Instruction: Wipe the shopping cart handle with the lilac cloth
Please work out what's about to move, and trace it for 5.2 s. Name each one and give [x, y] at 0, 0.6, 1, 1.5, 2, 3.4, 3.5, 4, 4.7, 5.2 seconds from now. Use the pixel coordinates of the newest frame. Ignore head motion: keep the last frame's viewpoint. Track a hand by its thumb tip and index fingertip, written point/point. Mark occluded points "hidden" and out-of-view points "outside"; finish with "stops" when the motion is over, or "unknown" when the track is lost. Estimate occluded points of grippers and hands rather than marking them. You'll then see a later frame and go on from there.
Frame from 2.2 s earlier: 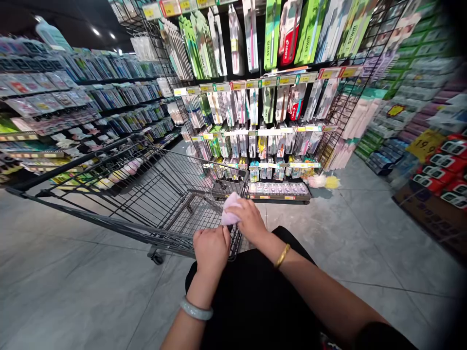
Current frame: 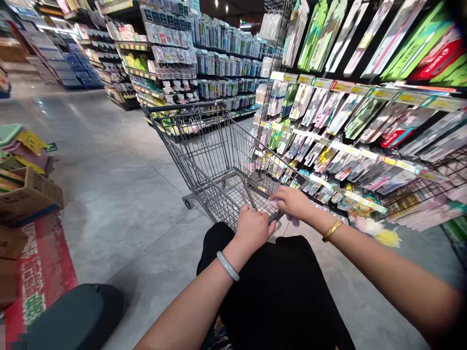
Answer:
lilac cloth: [275, 202] [282, 197] [279, 204] [272, 213] [254, 207] [236, 205] [246, 199] [232, 206] [240, 197] [250, 196]
grey wire shopping cart: [219, 167] [222, 167] [221, 168] [221, 168] [220, 169] [212, 171] [212, 170] [207, 170] stops
left hand: [276, 223]/[265, 223] [276, 223]/[265, 223] [276, 223]/[264, 223] [271, 222]/[260, 222] [245, 219]/[234, 221] [230, 205]/[220, 209] [231, 205]/[219, 213] [226, 203]/[213, 214] [228, 208]/[215, 214] [243, 196]/[235, 202]
right hand: [279, 201]/[271, 200] [287, 207]/[276, 200] [289, 215]/[275, 201] [278, 212]/[267, 208] [262, 206]/[254, 202] [242, 209]/[232, 199] [248, 207]/[239, 196] [242, 211]/[233, 198] [247, 197]/[242, 195] [253, 197]/[247, 190]

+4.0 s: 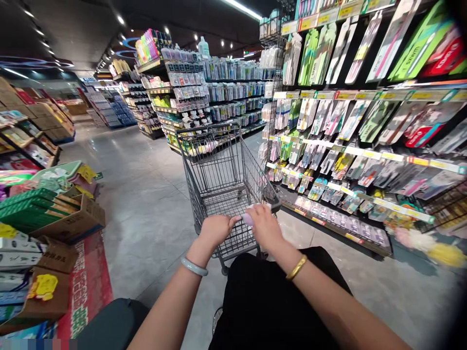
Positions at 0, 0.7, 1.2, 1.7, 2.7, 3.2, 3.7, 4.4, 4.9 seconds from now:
lilac cloth: [248, 219] [255, 210] [264, 208] [262, 203] [257, 207] [263, 215] [263, 215] [260, 226] [260, 218]
grey wire shopping cart: [223, 187] [222, 190] [220, 188] [221, 188] [213, 196] [214, 192] stops
left hand: [242, 216]/[230, 227] [244, 221]/[232, 228] [257, 209]/[250, 215] [261, 218]/[247, 223] [264, 217]/[253, 223] [265, 223]/[252, 228] stops
right hand: [257, 224]/[248, 212] [261, 209]/[257, 208] [267, 209]/[261, 203] [271, 207]/[262, 200] [263, 215]/[253, 203] [263, 221]/[259, 209] [262, 221]/[258, 210] [259, 228]/[257, 215] [260, 223]/[260, 209]

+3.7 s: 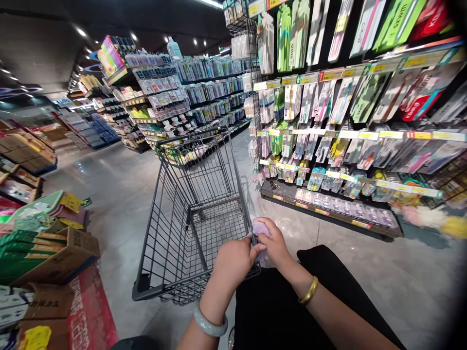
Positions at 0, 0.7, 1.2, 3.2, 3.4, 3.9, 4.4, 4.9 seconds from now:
lilac cloth: [260, 230] [259, 243] [258, 234] [257, 221] [257, 207] [253, 191] [248, 183] [249, 188]
grey wire shopping cart: [198, 216] [196, 218] [196, 215] [209, 198] [214, 192] [218, 189] [216, 190] [206, 197]
left hand: [263, 245]/[250, 248] [262, 247]/[249, 249] [260, 245]/[249, 249] [251, 184]/[248, 184] [251, 185]/[249, 188] [249, 184]/[251, 188] [250, 184]/[251, 185] [250, 185]/[248, 184]
right hand: [261, 238]/[254, 225] [259, 245]/[255, 230] [259, 239]/[256, 223] [258, 228]/[258, 215] [255, 215]/[258, 201] [253, 199]/[253, 187] [248, 190]/[247, 181] [249, 196]/[248, 186]

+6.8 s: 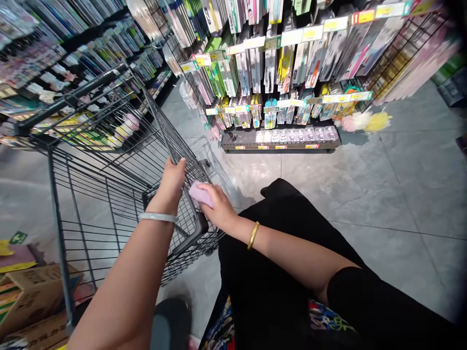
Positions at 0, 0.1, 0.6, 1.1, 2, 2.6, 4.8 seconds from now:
lilac cloth: [201, 194] [212, 199] [218, 214] [229, 206] [244, 180] [253, 170] [354, 132]
grey wire shopping cart: [124, 180] [126, 185] [123, 203] [128, 194] [155, 165] [152, 172] [239, 127]
left hand: [185, 159]/[184, 159] [188, 163]/[187, 163] [188, 247]/[187, 231] [205, 219]/[197, 223] [227, 160]/[218, 169] [245, 155]/[236, 166] [346, 79]/[333, 89]
right hand: [205, 204]/[199, 188] [213, 208]/[207, 194] [222, 220]/[216, 206] [230, 206]/[226, 192] [242, 184]/[246, 170] [250, 176]/[256, 163] [346, 144]/[354, 130]

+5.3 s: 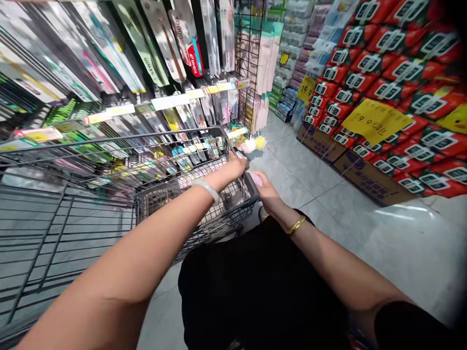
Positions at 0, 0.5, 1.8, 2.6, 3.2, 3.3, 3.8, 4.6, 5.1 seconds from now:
lilac cloth: [255, 179] [246, 170] [283, 164] [290, 166] [285, 175] [288, 171] [287, 170] stops
grey wire shopping cart: [128, 209] [105, 221] [158, 188] [227, 157] [241, 151] [244, 150] [248, 147] [248, 147] [251, 149]
left hand: [246, 158]/[233, 153] [247, 166]/[245, 165] [270, 175]/[261, 184] [291, 158]/[271, 170] [291, 160]/[272, 170] [291, 160]/[272, 170] [291, 159]/[273, 170] [289, 160]/[270, 168] [289, 162]/[268, 165]
right hand: [249, 183]/[250, 174] [259, 190]/[245, 182] [278, 183]/[281, 171] [286, 172]/[296, 160] [281, 177]/[288, 169] [283, 174]/[292, 166] [275, 177]/[284, 169] stops

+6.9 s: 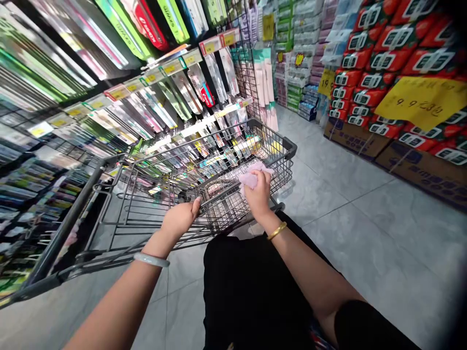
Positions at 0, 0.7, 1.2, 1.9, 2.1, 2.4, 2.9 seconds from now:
lilac cloth: [252, 176] [208, 208] [187, 222] [197, 210] [165, 233] [176, 226] [181, 221]
grey wire shopping cart: [186, 190] [182, 199] [180, 200] [184, 198] [183, 198] [178, 200] [175, 200]
left hand: [201, 200]/[195, 217] [166, 219]/[164, 235] [165, 222]/[165, 233] [148, 233]/[149, 242] [150, 233]/[152, 239] [149, 232]/[152, 239] [152, 229]/[155, 238]
right hand: [244, 186]/[245, 177] [212, 213]/[207, 203] [193, 228]/[187, 218] [196, 217]/[198, 209] [169, 238]/[164, 225] [177, 231]/[169, 219] [186, 231]/[168, 231]

